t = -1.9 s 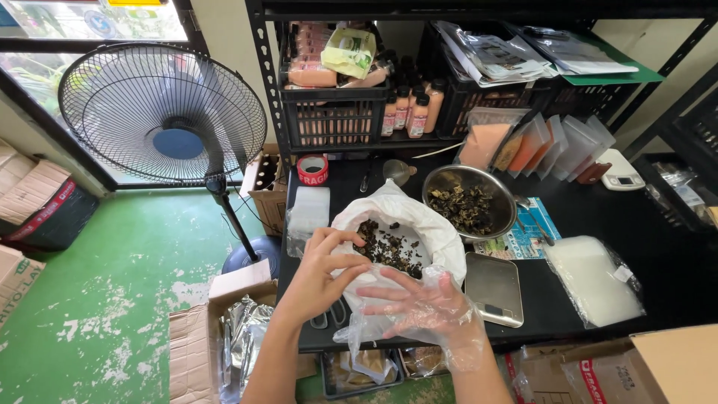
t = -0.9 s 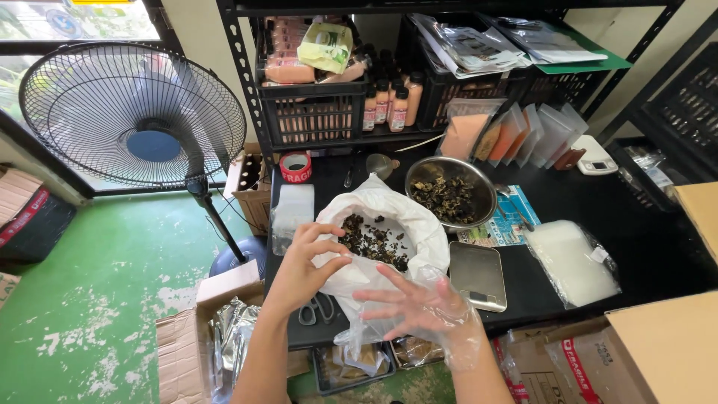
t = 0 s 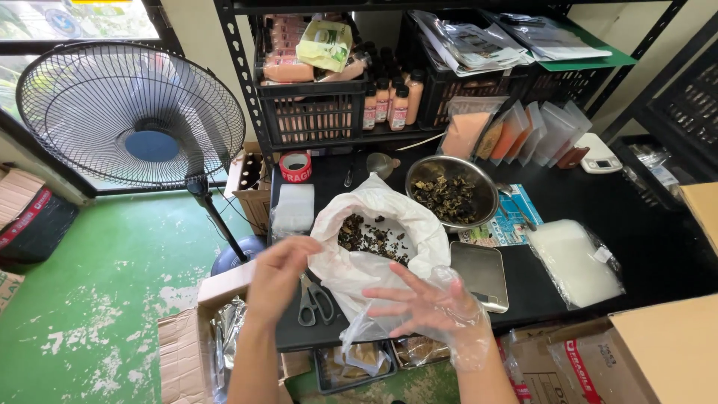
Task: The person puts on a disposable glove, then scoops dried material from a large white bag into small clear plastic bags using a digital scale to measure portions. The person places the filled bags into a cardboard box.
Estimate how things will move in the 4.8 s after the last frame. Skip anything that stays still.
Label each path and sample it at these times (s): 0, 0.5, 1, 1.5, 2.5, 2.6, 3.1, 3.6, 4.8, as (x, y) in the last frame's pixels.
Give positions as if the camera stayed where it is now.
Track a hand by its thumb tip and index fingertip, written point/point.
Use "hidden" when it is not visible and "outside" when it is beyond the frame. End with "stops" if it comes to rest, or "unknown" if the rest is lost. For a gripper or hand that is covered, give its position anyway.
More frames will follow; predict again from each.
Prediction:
left hand: (308, 250)/(320, 250) (359, 264)/(364, 272) (278, 215)/(290, 235) (354, 261)/(348, 267) (387, 279)/(383, 277) (378, 277)/(372, 278) (335, 286)/(334, 288) (309, 305)/(297, 291) (268, 296)/(244, 311)
right hand: (457, 279)/(391, 266) (440, 284)/(374, 273) (446, 287)/(378, 274) (446, 285)/(379, 274) (389, 281)/(342, 277) (381, 277)/(334, 275) (349, 267)/(313, 300) (302, 284)/(289, 308) (311, 294)/(276, 298)

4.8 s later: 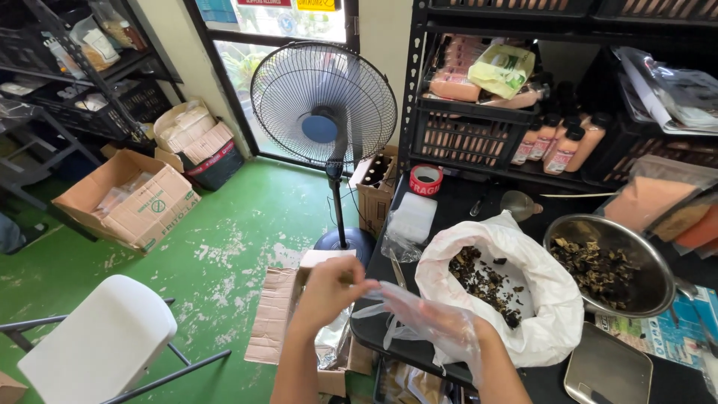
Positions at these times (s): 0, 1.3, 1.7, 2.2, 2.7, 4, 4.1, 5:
small clear plastic pouch: hidden hidden hidden hidden hidden (423, 217) (441, 213) (473, 233)
large white bag of dried material: (499, 287) (499, 287) (499, 287) (491, 279) (484, 278) (486, 285) stops
left hand: (381, 288)/(358, 292) (456, 332)/(447, 340) (498, 366)/(496, 346) (474, 341)/(480, 318) (446, 314)/(462, 315) (418, 223)/(422, 228) (431, 225)/(435, 226) (483, 255)/(482, 257)
right hand: (420, 304)/(382, 293) (543, 253)/(529, 216) (561, 285)/(570, 257) (503, 296)/(509, 295) (491, 273)/(486, 266) (458, 252)/(461, 245) (458, 239)/(465, 229) (479, 267)/(478, 274)

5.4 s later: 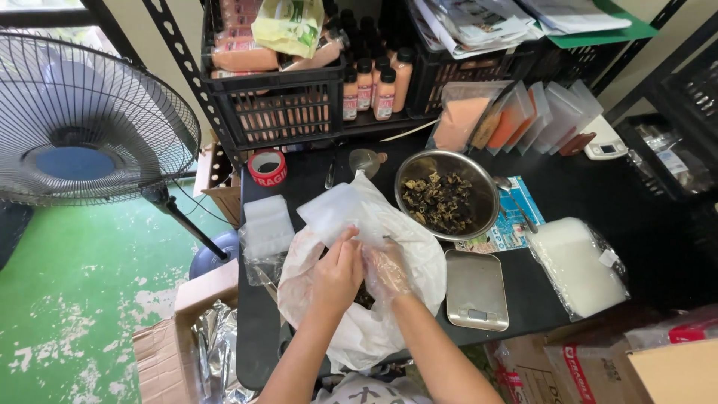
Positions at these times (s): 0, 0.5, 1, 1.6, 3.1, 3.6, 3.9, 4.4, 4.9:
small clear plastic pouch: (339, 214) (344, 206) (386, 234) (382, 227) (323, 282) (314, 317) (329, 268) (352, 260) (366, 263)
left hand: (358, 244)/(357, 245) (371, 229)/(363, 226) (357, 228)/(355, 220) (349, 225)/(346, 222) (308, 231)/(318, 241) (322, 257)/(303, 270) (327, 234)/(319, 229) (371, 275)/(344, 233) (376, 284)/(359, 231)
right hand: (364, 254)/(368, 260) (372, 245)/(373, 237) (415, 247)/(406, 233) (410, 251)/(413, 225) (389, 279)/(391, 249) (355, 285)/(351, 262) (371, 286)/(369, 255) (404, 269)/(399, 235) (381, 272)/(355, 250)

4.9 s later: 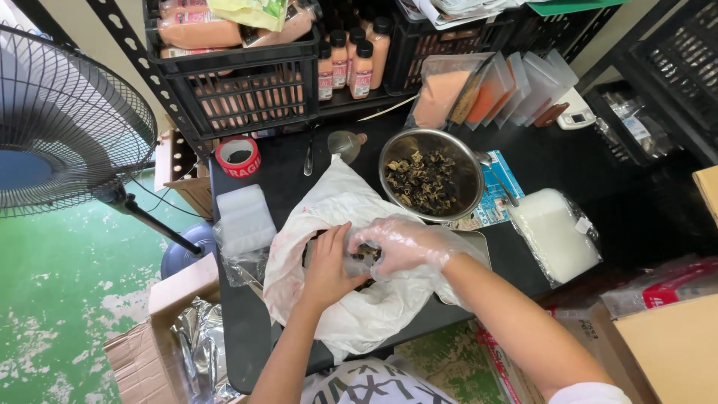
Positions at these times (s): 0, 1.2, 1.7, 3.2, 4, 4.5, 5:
small clear plastic pouch: (358, 257) (353, 252) (351, 249) (350, 253) (343, 250) (472, 245) (501, 252)
left hand: (370, 278)/(349, 224) (366, 275)/(346, 224) (365, 271)/(344, 222) (364, 272)/(337, 218) (353, 261)/(354, 208) (366, 248)/(368, 220) (445, 309)/(453, 299)
right hand: (379, 270)/(349, 247) (343, 261)/(354, 222) (336, 256)/(347, 229) (354, 212)/(356, 215) (357, 256)/(360, 248) (482, 238)/(494, 243) (522, 250)/(531, 263)

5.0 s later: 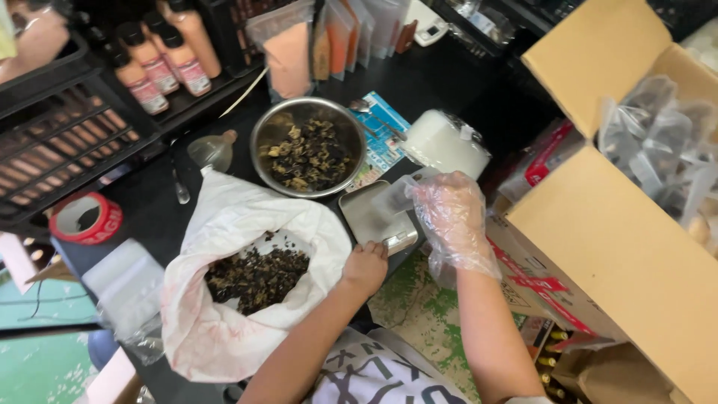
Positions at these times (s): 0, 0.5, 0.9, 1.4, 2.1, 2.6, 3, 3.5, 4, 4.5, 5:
small clear plastic pouch: (397, 200) (433, 204) (431, 208) (415, 236) (418, 271) (427, 289) (419, 285) (392, 218) (425, 198) (422, 189) (414, 194)
left hand: (379, 267)/(383, 254) (373, 264)/(371, 257) (414, 240)/(388, 208) (421, 250)/(418, 233) (423, 265)/(417, 240) (425, 256)/(418, 227) (436, 275)/(421, 270) (408, 243)/(389, 233) (372, 271)/(374, 248) (379, 267)/(375, 263) (377, 267)/(373, 260)
right hand: (414, 190)/(427, 198) (450, 197)/(461, 214) (460, 170)/(477, 190) (427, 192)/(429, 194) (436, 252)/(435, 239) (433, 277)/(433, 276) (429, 263)/(427, 261) (406, 207)/(401, 206) (423, 203)/(428, 204) (431, 184)/(440, 190) (426, 185)/(427, 185)

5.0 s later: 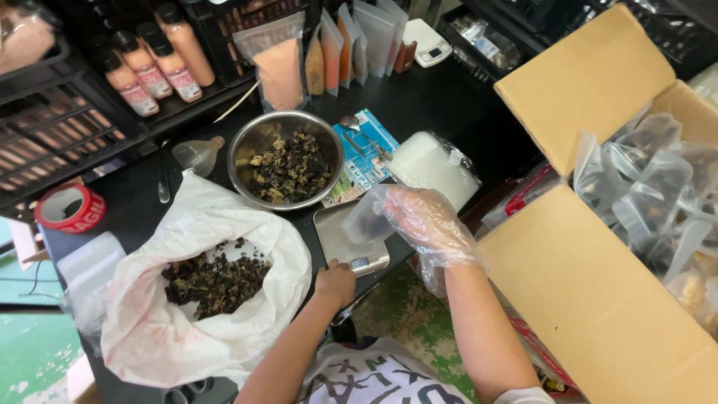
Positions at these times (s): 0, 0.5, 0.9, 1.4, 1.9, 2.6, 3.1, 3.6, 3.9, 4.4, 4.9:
small clear plastic pouch: (370, 215) (370, 227) (373, 228) (384, 234) (394, 240) (405, 253) (405, 248) (382, 244) (375, 244) (336, 230) (314, 229)
left hand: (347, 286)/(347, 278) (349, 284)/(347, 278) (350, 284)/(349, 279) (341, 283)/(348, 271) (338, 288)/(347, 272) (342, 280)/(343, 279) (337, 277)/(345, 263) (280, 294)/(285, 278) (255, 300)/(259, 279) (234, 308)/(234, 286) (217, 315)/(218, 292)
right hand: (382, 208)/(387, 207) (388, 217)/(389, 217) (397, 224)/(403, 228) (401, 232)/(407, 236) (421, 246)/(425, 252) (429, 267)/(437, 273) (433, 256)/(436, 264) (411, 241)/(413, 249) (396, 234)/(405, 240) (351, 220)/(356, 217) (339, 207)/(336, 202)

